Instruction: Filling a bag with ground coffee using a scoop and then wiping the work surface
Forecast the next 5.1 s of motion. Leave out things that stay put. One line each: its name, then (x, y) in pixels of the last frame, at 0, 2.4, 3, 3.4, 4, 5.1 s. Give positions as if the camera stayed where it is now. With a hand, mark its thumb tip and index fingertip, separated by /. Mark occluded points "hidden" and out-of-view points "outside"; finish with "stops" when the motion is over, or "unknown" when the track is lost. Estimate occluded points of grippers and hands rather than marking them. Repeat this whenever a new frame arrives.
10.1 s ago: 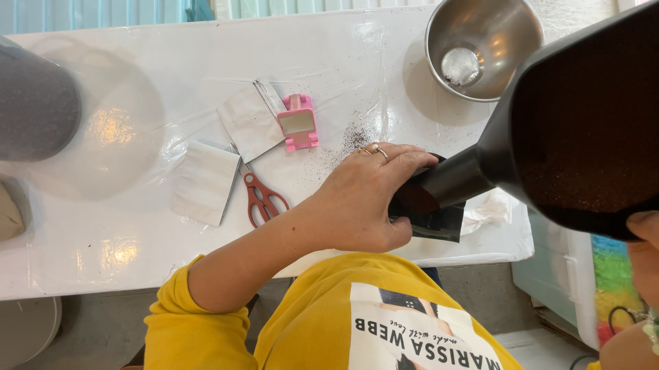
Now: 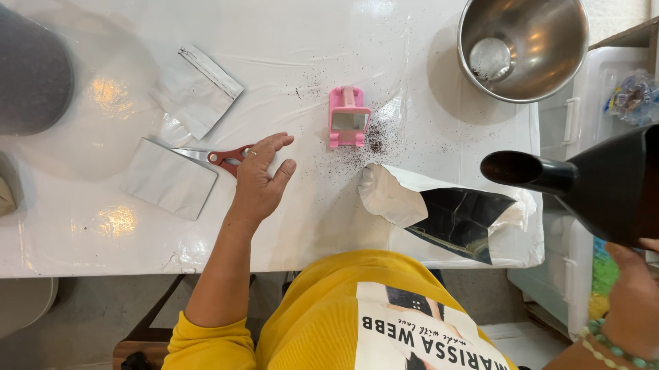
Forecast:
black funnel scoop: (602, 185) hidden (379, 55) (340, 81) (232, 103) (227, 109)
paper coffee bag with dark lining: (438, 211) (438, 211) (438, 211) (438, 211) (438, 211) (495, 197)
red-handled scissors: (218, 158) (197, 151) stops
left hand: (291, 163)/(291, 140) (229, 181)/(225, 163) (297, 74)/(302, 35) (282, 105)/(291, 80) (212, 138)/(208, 128) (187, 123)/(159, 110)

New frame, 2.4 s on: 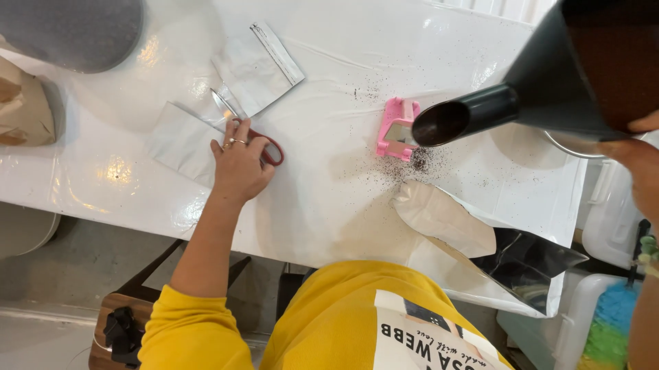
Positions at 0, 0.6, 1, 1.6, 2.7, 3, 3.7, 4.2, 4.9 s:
black funnel scoop: hidden (464, 78) (409, 92) (291, 88) (292, 98) stops
paper coffee bag with dark lining: (484, 245) (484, 245) (484, 245) (484, 245) (533, 240) (588, 218) (610, 226) (587, 216) (587, 216)
left hand: (266, 163)/(267, 145) (407, 83)/(395, 42) (355, 105)/(365, 81) (266, 119)/(263, 108) (247, 99)/(222, 80) (244, 118)/(213, 72) (362, 198)/(359, 148) (412, 213)/(422, 180) (474, 243)/(480, 214)

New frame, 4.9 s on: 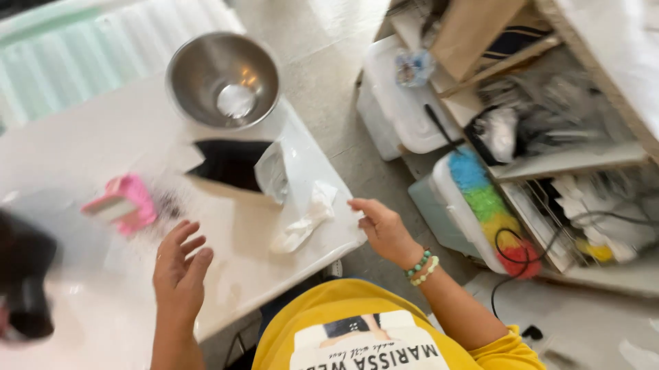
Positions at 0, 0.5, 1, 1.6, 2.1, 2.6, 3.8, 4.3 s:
pink phone stand: (124, 205) (124, 205) (124, 205) (137, 203) (109, 207) (68, 214) outside outside
crumpled white tissue: (305, 218) (305, 218) (302, 227) (195, 247) (169, 216) (152, 166) (90, 219) (109, 242)
left hand: (206, 252)/(195, 228) (199, 303)/(181, 286) (144, 298)/(125, 282) (124, 220)/(115, 207) (85, 231)/(82, 231) (34, 238)/(22, 242) outside outside
right hand: (362, 220)/(351, 204) (327, 229)/(320, 201) (322, 217)/(304, 216) (229, 240)/(209, 236) (204, 218)/(187, 204) (182, 167)/(165, 153) (135, 194)/(104, 211) (136, 239)/(127, 242)

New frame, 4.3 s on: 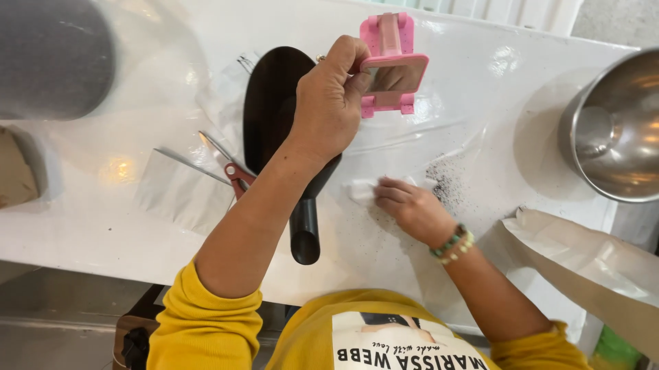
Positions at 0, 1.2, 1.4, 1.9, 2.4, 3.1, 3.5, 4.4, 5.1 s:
black funnel scoop: (280, 123) (280, 123) (280, 123) (280, 123) (294, 142) (290, 166) (260, 211) outside (348, 344)
pink phone stand: (389, 66) (402, 110) stops
crumpled white tissue: (368, 190) (391, 208) (396, 181) (463, 194) (387, 201) (388, 192) (368, 228) (392, 221) (359, 255)
left hand: (360, 81)/(366, 76) (380, 118)/(386, 121) (388, 124)/(388, 109) (259, 219)/(232, 192) (303, 212)/(295, 193) (307, 241)/(297, 223) (279, 299)/(273, 278) outside outside/(355, 368)
right hand: (384, 198)/(375, 195) (401, 217)/(389, 213) (423, 194)/(393, 183) (479, 226)/(463, 207) (411, 210)/(393, 199) (410, 201)/(394, 198) (382, 238)/(366, 236) (418, 222)/(405, 215) (387, 260)/(368, 259)

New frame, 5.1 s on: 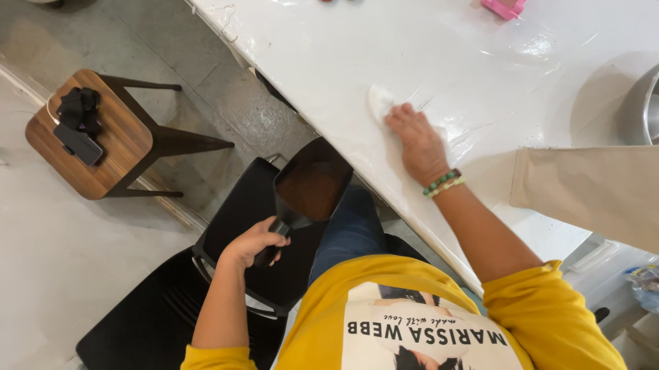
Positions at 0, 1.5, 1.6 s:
black funnel scoop: (307, 190) (323, 178) (325, 178)
crumpled white tissue: (383, 104) (366, 110) (354, 137)
left hand: (285, 243)/(290, 229) (307, 224)/(314, 208) (307, 222)/(313, 207)
right hand: (402, 128)/(387, 116) (394, 124)/(372, 114) (379, 146)/(357, 137)

